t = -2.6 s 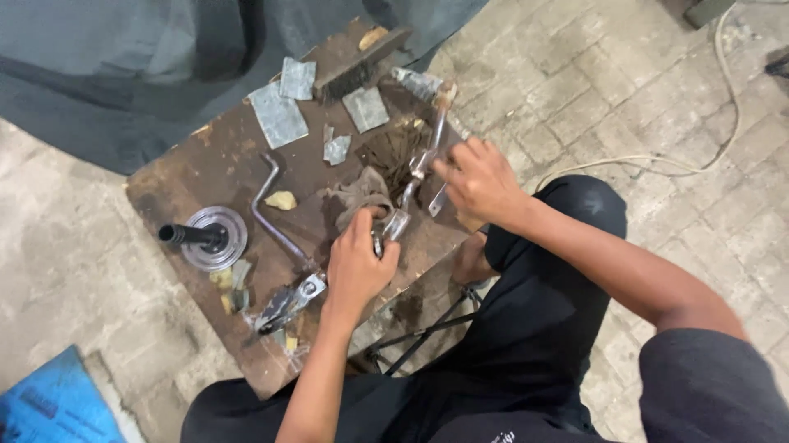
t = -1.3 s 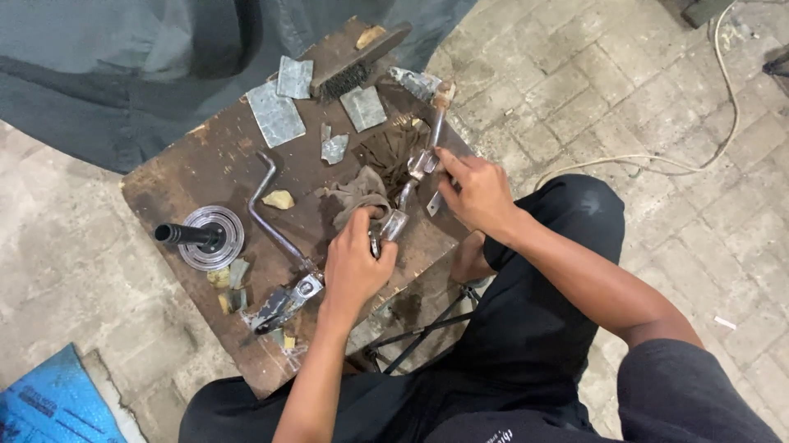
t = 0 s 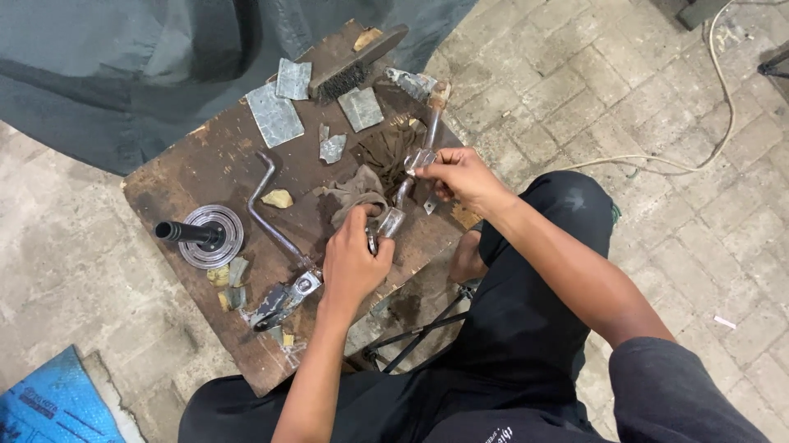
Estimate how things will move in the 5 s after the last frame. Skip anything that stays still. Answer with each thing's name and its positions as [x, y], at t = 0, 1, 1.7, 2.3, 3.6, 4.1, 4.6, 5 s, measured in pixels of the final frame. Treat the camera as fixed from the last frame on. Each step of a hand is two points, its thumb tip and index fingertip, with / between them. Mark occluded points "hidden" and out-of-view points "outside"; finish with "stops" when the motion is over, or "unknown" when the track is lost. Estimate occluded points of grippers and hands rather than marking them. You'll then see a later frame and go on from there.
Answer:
right hand: [418, 169]/[431, 176] [429, 164]/[435, 172] [426, 167]/[437, 174] [436, 165]/[447, 158] [418, 189]/[414, 191] [416, 191]/[411, 192] stops

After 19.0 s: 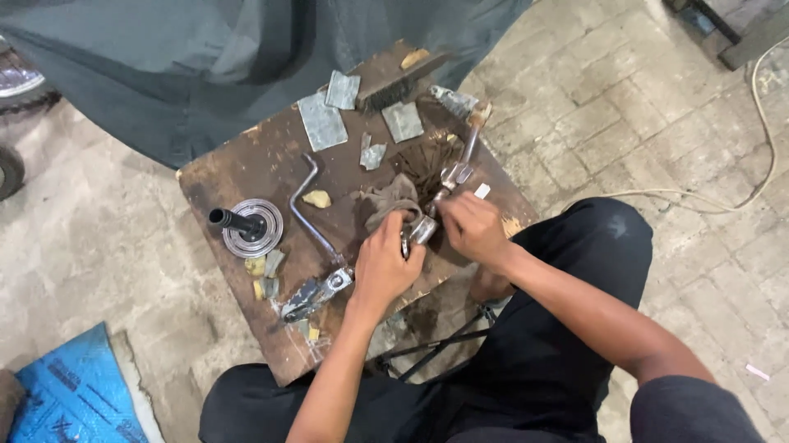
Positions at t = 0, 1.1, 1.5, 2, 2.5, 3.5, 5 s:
right hand: [437, 205]/[438, 211] [441, 204]/[438, 208] [452, 196]/[444, 194] [447, 200]/[440, 200] [434, 211]/[431, 216] [441, 205]/[438, 209] [449, 195]/[440, 199]

